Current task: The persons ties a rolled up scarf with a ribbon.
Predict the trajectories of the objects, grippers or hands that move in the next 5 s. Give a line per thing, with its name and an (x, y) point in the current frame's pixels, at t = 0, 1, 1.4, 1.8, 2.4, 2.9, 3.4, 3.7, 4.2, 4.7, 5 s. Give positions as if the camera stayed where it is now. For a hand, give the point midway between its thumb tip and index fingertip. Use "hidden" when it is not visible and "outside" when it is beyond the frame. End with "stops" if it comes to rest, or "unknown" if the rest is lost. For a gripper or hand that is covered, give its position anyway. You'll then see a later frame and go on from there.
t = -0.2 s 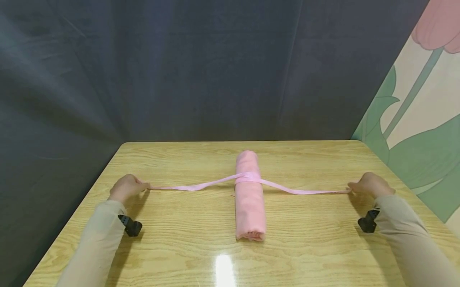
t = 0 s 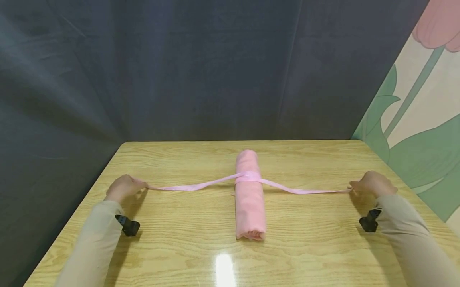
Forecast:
left hand: (148, 190) (164, 172) (172, 182) (172, 186) (168, 190) (166, 191) (164, 193) (163, 192) (163, 183) (163, 178) (165, 175)
right hand: (360, 189) (330, 175) (323, 184) (324, 188) (330, 192) (335, 193) (337, 195) (337, 190) (335, 180) (330, 173) (328, 170)

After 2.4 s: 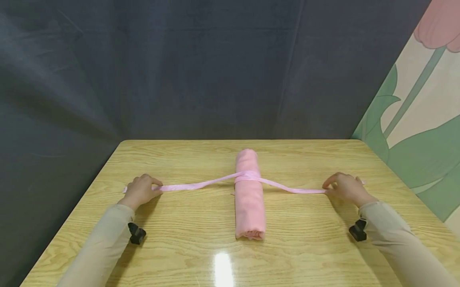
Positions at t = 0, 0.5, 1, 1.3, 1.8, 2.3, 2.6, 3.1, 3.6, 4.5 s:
left hand: (167, 190) (165, 190) (164, 193) (162, 191) (163, 182) (163, 177) (164, 174) (167, 169) (172, 162) unknown
right hand: (329, 191) (334, 193) (336, 195) (337, 190) (334, 180) (330, 173) (328, 170) (325, 163) (319, 157) unknown

